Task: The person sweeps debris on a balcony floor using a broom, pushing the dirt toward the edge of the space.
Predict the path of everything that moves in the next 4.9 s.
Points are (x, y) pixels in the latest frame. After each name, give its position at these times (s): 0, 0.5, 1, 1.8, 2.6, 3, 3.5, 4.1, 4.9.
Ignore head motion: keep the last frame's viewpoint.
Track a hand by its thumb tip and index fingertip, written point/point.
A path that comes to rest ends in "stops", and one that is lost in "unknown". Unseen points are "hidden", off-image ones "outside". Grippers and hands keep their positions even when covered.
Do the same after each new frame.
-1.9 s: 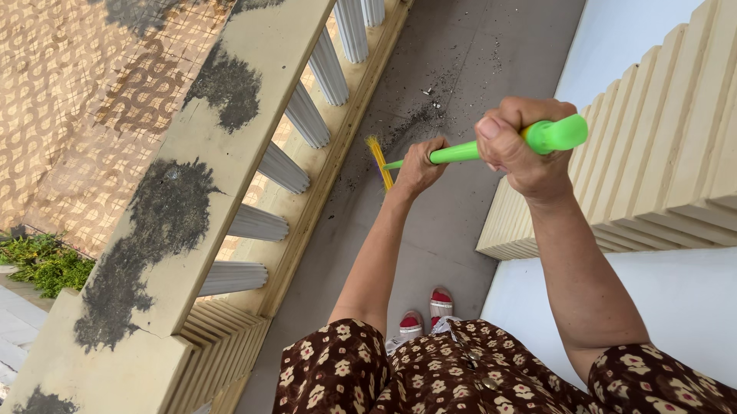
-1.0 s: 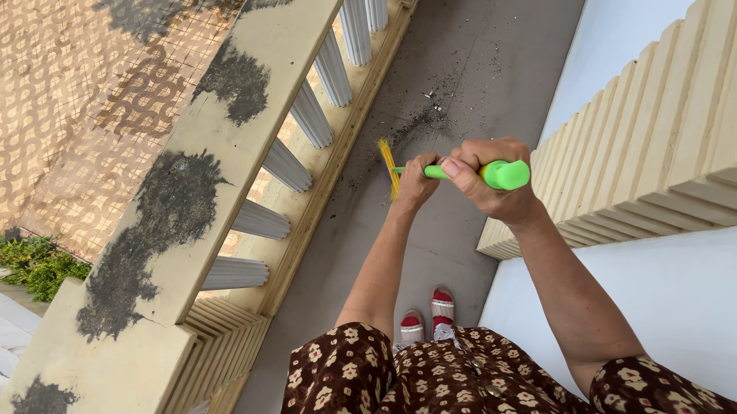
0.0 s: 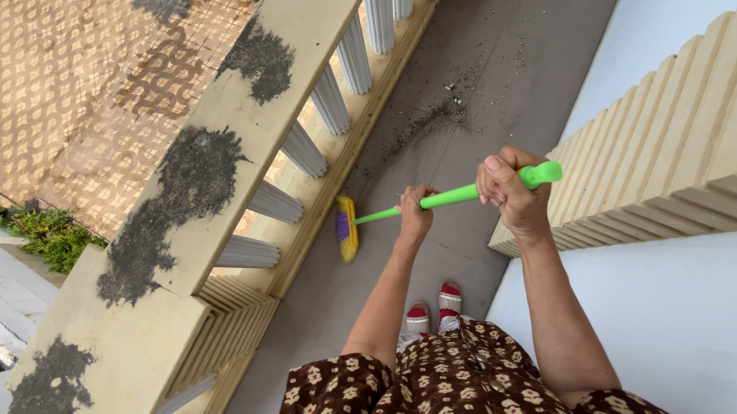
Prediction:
green broom with yellow bristles: (433, 201) (455, 187) (428, 223) (432, 198) (448, 169) (423, 188) (422, 167) (424, 151) (430, 140)
left hand: (431, 197)/(438, 195) (470, 181)/(459, 181) (422, 222)/(428, 217) (448, 182)/(437, 195) (461, 163)/(453, 169) (439, 182)/(426, 197) (437, 162)/(426, 179) (435, 140)/(426, 161) (439, 134)/(430, 156)
right hand: (493, 156)/(514, 185) (584, 155)/(593, 192) (498, 166)/(516, 198) (541, 146)/(564, 183) (566, 122)/(576, 163) (598, 99)/(592, 148) (539, 93)/(537, 130) (578, 64)/(588, 109) (563, 22)/(577, 57)

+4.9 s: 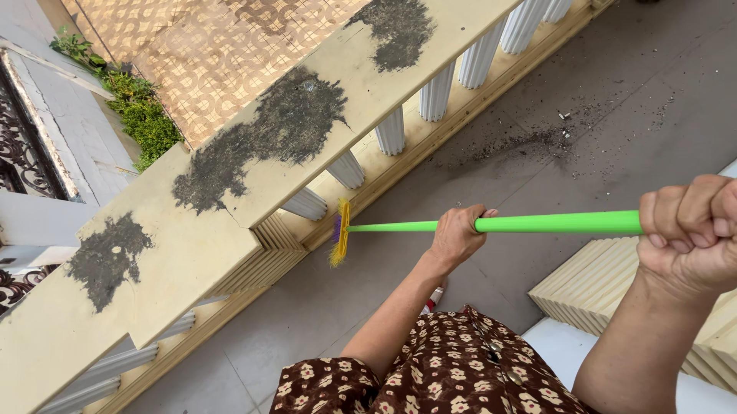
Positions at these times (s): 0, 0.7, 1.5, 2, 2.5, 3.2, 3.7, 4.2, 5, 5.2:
green broom with yellow bristles: (489, 224) (528, 213) (508, 218) (503, 219) (535, 228) (552, 238) (472, 196) (515, 240) (489, 236) (532, 260)
left hand: (500, 210)/(480, 227) (536, 200)/(521, 212) (512, 206)/(498, 220) (505, 210)/(490, 221) (539, 219)/(524, 228) (560, 225)/(543, 233) (480, 186)/(470, 191) (530, 231)/(520, 233) (489, 225)/(492, 222) (533, 248)/(536, 244)
right hand: (723, 192)/(720, 238) outside (701, 142)/(702, 183) (711, 162)/(695, 203) unknown

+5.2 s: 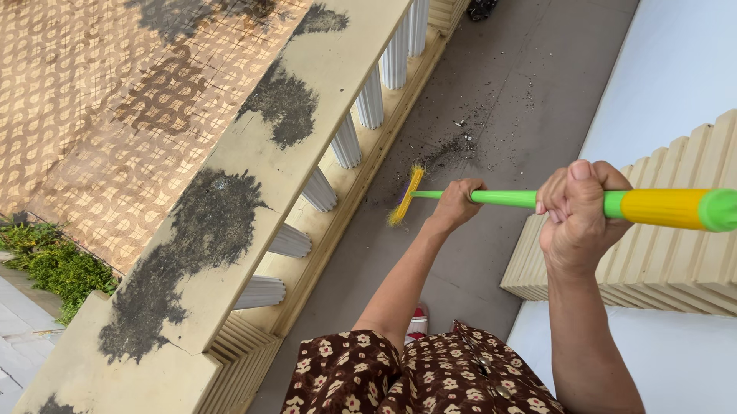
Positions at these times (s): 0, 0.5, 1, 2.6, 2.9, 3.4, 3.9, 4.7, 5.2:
green broom with yellow bristles: (483, 197) (483, 187) (460, 183) (580, 155) (462, 190) (418, 181) (432, 193) (485, 123) (468, 147)
left hand: (482, 197)/(483, 193) (496, 175)/(483, 182) (465, 170)/(457, 174) (607, 142)/(583, 148) (471, 178)/(462, 183) (428, 173)/(424, 177) (450, 183)/(445, 183) (491, 118)/(485, 123) (466, 148)/(460, 158)
right hand: (580, 164)/(578, 208) (665, 168)/(646, 222) (555, 167)/(555, 204) unknown

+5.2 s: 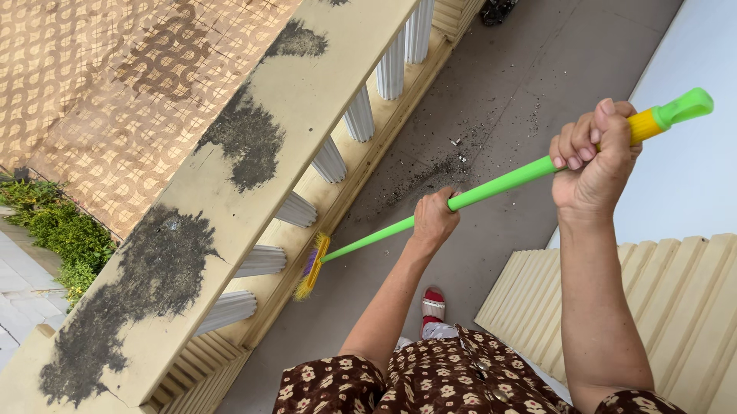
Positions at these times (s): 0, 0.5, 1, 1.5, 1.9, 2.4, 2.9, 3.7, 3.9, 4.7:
green broom with yellow bristles: (462, 200) (489, 159) (522, 171) (418, 242) (390, 265) (428, 243) (449, 257) (440, 217) (469, 208) (351, 245)
left hand: (463, 193)/(457, 201) (490, 151)/(485, 155) (533, 162)/(517, 168) (429, 244)/(424, 244) (394, 256)/(393, 256) (433, 232)/(432, 233) (461, 249)/(455, 244) (449, 198)/(443, 202) (483, 196)/(472, 197) (365, 233)/(361, 245)
right hand: (610, 103)/(606, 141) (641, 109)/(631, 144) (712, 147)/(690, 185) (515, 165)/(517, 191) (455, 190)/(468, 217) (545, 208)/(537, 244) (663, 241)/(633, 287) (522, 238)/(521, 271) (641, 244)/(615, 274) (404, 165)/(421, 193)

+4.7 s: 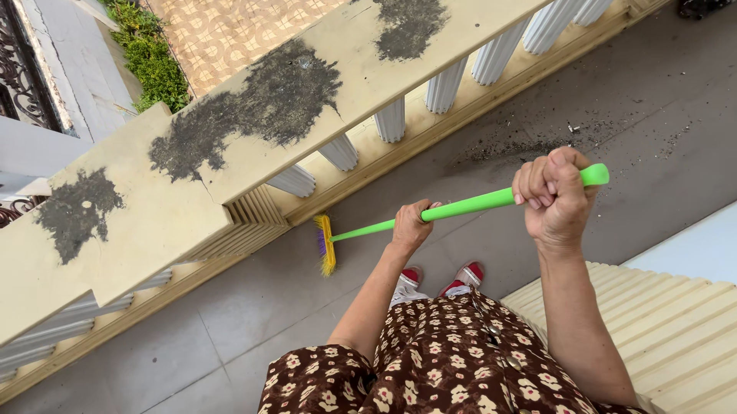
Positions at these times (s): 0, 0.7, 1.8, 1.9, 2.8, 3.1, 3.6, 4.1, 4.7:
green broom with yellow bristles: (435, 213) (381, 215) (455, 212) (453, 222) (484, 234) (423, 256) (478, 247) (481, 281) (479, 248)
left hand: (444, 204)/(433, 214) (399, 202)/(390, 216) (469, 198)/(456, 210) (467, 207)/(454, 221) (502, 222)/(496, 225) (430, 248)/(435, 246) (500, 225)/(496, 226) (503, 261)/(487, 262) (503, 220)/(497, 221)
right hand: (566, 154)/(566, 193) (485, 139)/(493, 180) (641, 175)/(630, 224) (649, 178)/(641, 232) (712, 295)/(679, 336) (606, 244)/(592, 293) (601, 343)/(575, 380) outside (543, 347)/(541, 388)

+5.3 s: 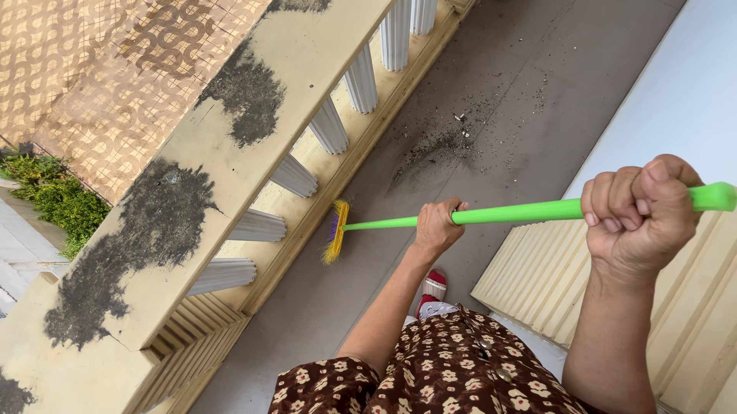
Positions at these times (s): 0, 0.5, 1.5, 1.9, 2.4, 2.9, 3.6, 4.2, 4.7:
green broom with yellow bristles: (465, 216) (484, 187) (473, 222) (482, 237) (472, 243) (501, 249) (483, 237) (451, 261) (472, 212)
left hand: (470, 202)/(460, 214) (493, 167)/(484, 174) (487, 200)/(483, 203) (496, 218)/(482, 222) (486, 220)/(481, 224) (517, 223)/(499, 233) (501, 209)/(493, 212) (459, 232)/(449, 244) (489, 186)/(480, 191)
right hand: (665, 166)/(657, 216) (588, 230)/(586, 263) (535, 255)/(555, 294) (684, 290)/(680, 323) (531, 275)/(561, 312) (714, 322)/(703, 349) (477, 300)/(512, 326) (601, 243)/(619, 289) (509, 263)/(525, 295)

